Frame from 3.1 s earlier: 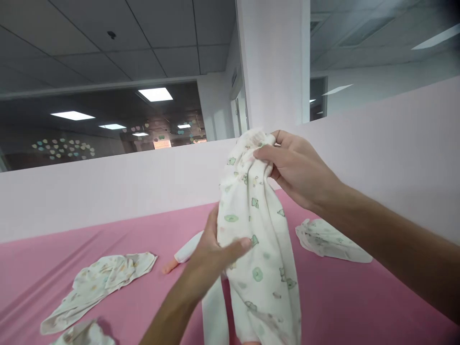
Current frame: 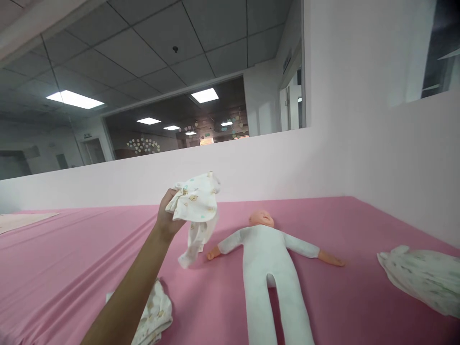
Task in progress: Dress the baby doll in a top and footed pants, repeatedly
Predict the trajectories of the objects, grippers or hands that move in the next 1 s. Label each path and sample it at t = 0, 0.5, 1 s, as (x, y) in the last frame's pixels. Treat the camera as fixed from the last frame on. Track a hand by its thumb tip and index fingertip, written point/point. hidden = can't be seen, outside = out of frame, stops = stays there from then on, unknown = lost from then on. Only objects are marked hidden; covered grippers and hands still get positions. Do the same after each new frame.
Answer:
white baby top with yellow print: (195, 206) (221, 256) (251, 286)

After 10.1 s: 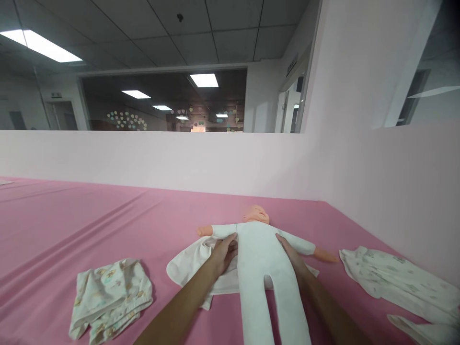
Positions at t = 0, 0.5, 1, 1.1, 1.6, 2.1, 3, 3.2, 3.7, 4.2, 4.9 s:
white baby top with yellow print: (212, 268) (218, 271) (219, 271) (219, 271) (215, 266) (220, 267) (220, 259) (222, 260) (222, 258) (235, 245) (253, 248)
baby doll with white cloth body: (260, 254) (260, 255) (260, 255) (258, 255) (251, 252) (254, 251) (256, 255) (259, 255) (259, 255) (263, 255) (259, 252)
left hand: (238, 234)/(237, 234) (225, 247)/(223, 250) (208, 244)/(205, 244) (207, 244)/(205, 245) (203, 225)/(201, 225) (220, 230)/(221, 230) (231, 266)/(234, 259) (234, 269)/(239, 261) (243, 263)/(246, 256) (274, 230)/(278, 231) (294, 245)/(291, 233)

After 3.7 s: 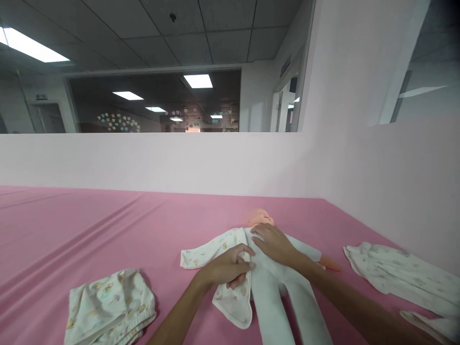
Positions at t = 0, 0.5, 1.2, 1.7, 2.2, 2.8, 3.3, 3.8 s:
white baby top with yellow print: (230, 264) (243, 248) (260, 250) (272, 253) (270, 254) (276, 254) (274, 255) (272, 252)
baby doll with white cloth body: (270, 259) (271, 257) (266, 254) (262, 253) (262, 251) (259, 251) (254, 253) (265, 256)
left hand: (253, 268)/(255, 260) (282, 231)/(285, 232) (301, 245)/(296, 233) (297, 246)/(294, 236) (336, 249)/(329, 243) (320, 249)/(308, 247) (311, 252)/(303, 249) (276, 231)/(273, 229)
right hand: (256, 237)/(252, 236) (329, 283)/(322, 271) (328, 260)/(331, 269) (349, 249)/(347, 250) (294, 246)/(292, 236) (317, 244)/(316, 247) (317, 243)/(315, 243) (303, 248)/(292, 244)

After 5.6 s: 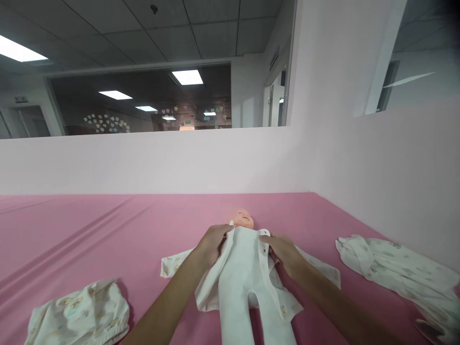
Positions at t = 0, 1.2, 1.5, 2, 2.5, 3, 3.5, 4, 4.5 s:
left hand: (235, 228)/(229, 236) (240, 231)/(241, 231) (240, 231)/(239, 231) (239, 230)/(240, 232) (240, 230)/(239, 232) (241, 231)/(240, 233) (240, 233)/(237, 239) (240, 233)/(232, 238) (241, 236)/(239, 239)

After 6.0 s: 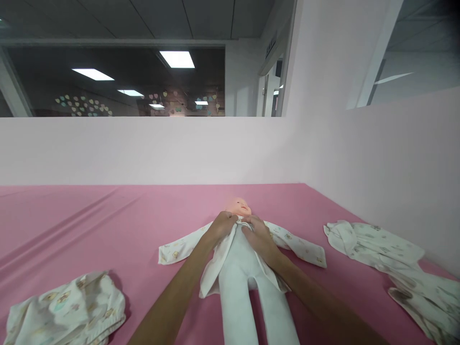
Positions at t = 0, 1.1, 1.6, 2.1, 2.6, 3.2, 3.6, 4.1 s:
white baby top with yellow print: (241, 245) (240, 242) (244, 240) stops
left hand: (237, 222)/(231, 225) (228, 246)/(220, 251) (235, 232)/(234, 240) (231, 228)/(233, 230) (229, 233)/(233, 228) (235, 236)/(238, 238) (235, 238)/(239, 238) (241, 237)/(243, 244)
right hand: (246, 228)/(241, 222) (260, 233)/(254, 236) (262, 233)/(256, 236) (257, 221)/(256, 228) (254, 224)/(249, 226) (255, 229)/(248, 233) (256, 229)/(249, 234) (249, 238)/(239, 231)

